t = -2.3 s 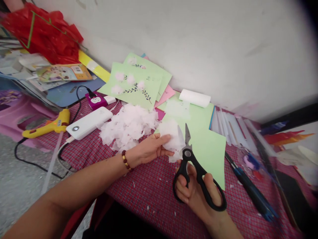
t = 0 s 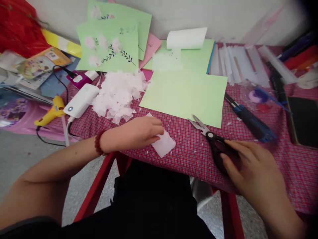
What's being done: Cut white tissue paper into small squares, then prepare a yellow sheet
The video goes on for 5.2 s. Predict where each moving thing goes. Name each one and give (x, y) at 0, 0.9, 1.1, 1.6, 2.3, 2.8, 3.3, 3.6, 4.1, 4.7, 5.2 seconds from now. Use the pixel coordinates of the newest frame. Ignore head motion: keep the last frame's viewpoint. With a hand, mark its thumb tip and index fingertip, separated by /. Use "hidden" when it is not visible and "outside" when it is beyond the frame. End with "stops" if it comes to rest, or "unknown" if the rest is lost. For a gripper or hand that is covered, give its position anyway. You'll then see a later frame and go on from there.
white tissue paper strip: (160, 137) (169, 125) (166, 113) (170, 108) (173, 100) (168, 105) (165, 112) (166, 111) (167, 112) (163, 108) (163, 109)
white tissue paper strip: (165, 145) (156, 137) stops
left hand: (159, 136)/(160, 139) (155, 123)/(156, 123) (155, 117)/(157, 117) (156, 110)/(156, 108) (152, 95)/(153, 95) (149, 93)/(149, 96) (157, 96)/(157, 98) (154, 95)/(155, 98) (155, 96)/(156, 98) (146, 90)/(149, 89) (149, 90)/(150, 89)
right hand: (222, 155)/(221, 143) (184, 111)/(184, 115) (177, 111)/(181, 115) (185, 108)/(185, 114) (202, 102)/(199, 103) (197, 100)/(197, 108) (170, 114)/(163, 120) (175, 110)/(163, 122) (171, 116)/(166, 127) (173, 117)/(178, 134) (176, 119)/(180, 135)

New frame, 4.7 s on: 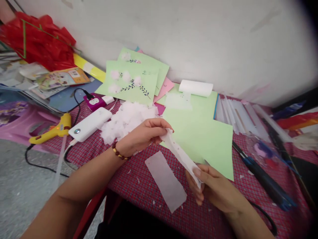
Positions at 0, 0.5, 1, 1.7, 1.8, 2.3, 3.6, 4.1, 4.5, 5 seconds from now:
black-handled scissors: (248, 204) (248, 204) (248, 204) (248, 204) (248, 204) (248, 204) (248, 204) (248, 204) (232, 201) (233, 195)
white tissue paper strip: (182, 156) (182, 156) (184, 156) (183, 153) (182, 154) (181, 151) (178, 149) (178, 149) (168, 133) (159, 122)
left hand: (167, 134)/(170, 133) (169, 134)/(170, 132) (169, 136)/(166, 136) (169, 137)/(169, 141) (171, 136)/(168, 138) (181, 138)/(182, 147) (179, 143)/(184, 150) (186, 150)/(186, 154) (172, 137)/(172, 135) (163, 122)/(162, 123)
right hand: (193, 169)/(196, 188) (194, 170)/(198, 190) (196, 171)/(199, 189) (195, 167)/(197, 182) (193, 169)/(197, 184) (187, 170)/(191, 176) (195, 158)/(190, 166) (190, 159)/(191, 170) (255, 222)/(253, 208) (250, 228)/(247, 209)

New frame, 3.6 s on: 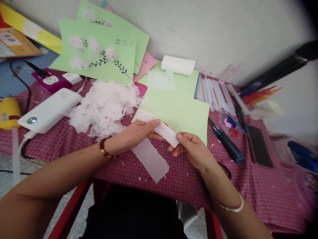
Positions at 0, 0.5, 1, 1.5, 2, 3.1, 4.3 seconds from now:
black-handled scissors: (223, 169) (223, 169) (205, 165) (205, 160) (172, 137) (160, 134) (157, 132)
white tissue paper strip: (160, 128) (159, 129) (149, 113) (139, 103) (133, 98) (129, 99) (134, 105)
left hand: (160, 122)/(165, 129) (166, 128)/(167, 132) (154, 117)/(154, 115) (143, 102)/(142, 103) (135, 98)/(133, 99) (139, 109)/(141, 104) (144, 118)/(149, 109)
right hand: (175, 134)/(172, 143) (171, 136)/(172, 146) (219, 175)/(218, 166) (215, 180)/(214, 168) (192, 145)/(173, 145) (182, 143)/(164, 142) (178, 143)/(160, 142)

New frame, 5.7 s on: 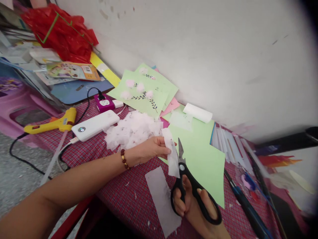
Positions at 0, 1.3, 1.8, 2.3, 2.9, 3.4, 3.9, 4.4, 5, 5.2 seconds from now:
black-handled scissors: (184, 173) (187, 173) (187, 174) (188, 172) (189, 178) (184, 178) (188, 169) stops
white tissue paper strip: (171, 151) (176, 163) (178, 167) (170, 162) (164, 142) (163, 152) (162, 149) (164, 133) (168, 148) (168, 148)
left hand: (174, 154)/(176, 150) (176, 147)/(170, 149) (176, 146)/(171, 149) (178, 156)/(171, 157) (171, 147)/(173, 136) (166, 159)/(175, 138) (171, 141)/(168, 150) (167, 134)/(160, 140) (166, 150)/(174, 147) (167, 150)/(174, 147)
right hand: (203, 188)/(182, 179) (204, 188)/(183, 179) (203, 190)/(182, 188) (204, 189)/(183, 177) (195, 198)/(184, 177) (183, 192)/(177, 169) (188, 177)/(182, 168) (197, 183)/(184, 171) (201, 185)/(182, 170) (200, 182)/(182, 171)

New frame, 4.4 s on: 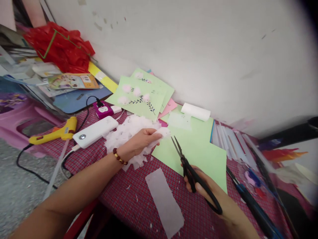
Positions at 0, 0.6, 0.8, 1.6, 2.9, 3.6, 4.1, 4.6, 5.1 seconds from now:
black-handled scissors: (187, 167) (186, 166) (185, 166) (183, 171) (185, 170) (183, 166) (199, 157) (195, 149) (194, 145)
white tissue paper strip: (161, 135) (165, 149) (166, 150) (167, 141) (163, 132) (160, 140) (158, 142) hidden hidden
left hand: (164, 136)/(158, 142) (164, 152)/(172, 147) (164, 152)/(172, 148) (169, 146)/(165, 152) (164, 137)/(159, 137) (159, 143)/(159, 143) (162, 145)/(167, 143) (156, 143)/(160, 147) (162, 189)/(159, 185)
right hand: (195, 183)/(183, 172) (200, 184)/(182, 170) (198, 182)/(181, 171) (186, 185)/(177, 169) (189, 187)/(180, 170) (185, 182)/(176, 168) (216, 175)/(194, 166) (211, 163)/(200, 166) (211, 173)/(202, 170)

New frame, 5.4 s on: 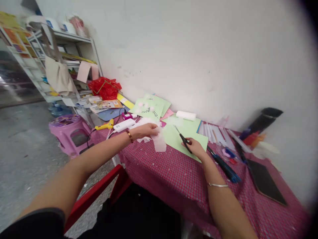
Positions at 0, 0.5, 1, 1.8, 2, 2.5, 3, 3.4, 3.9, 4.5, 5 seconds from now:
black-handled scissors: (184, 140) (183, 136) (190, 145) (194, 153) stops
white tissue paper strip: (159, 139) (166, 119) (168, 120) (178, 129) (179, 132) (177, 137) (178, 137) (179, 136) (175, 134) stops
left hand: (159, 135)/(159, 134) (164, 114)/(164, 110) (165, 117)/(165, 115) (176, 123)/(176, 121) (172, 126)/(171, 126) (168, 129)/(169, 128) (166, 132)/(168, 131) (168, 130)/(167, 130) (168, 130)/(170, 125) (167, 128)/(169, 126) (167, 130)/(168, 127)
right hand: (182, 143)/(184, 140) (185, 138)/(180, 138) (185, 142)/(186, 138) (181, 133)/(181, 136) (185, 134)/(186, 140) (186, 138)/(185, 139) (188, 135)/(188, 138) (188, 136)/(188, 138) (191, 136)/(187, 138) (183, 140)/(184, 135) (182, 139)/(183, 135)

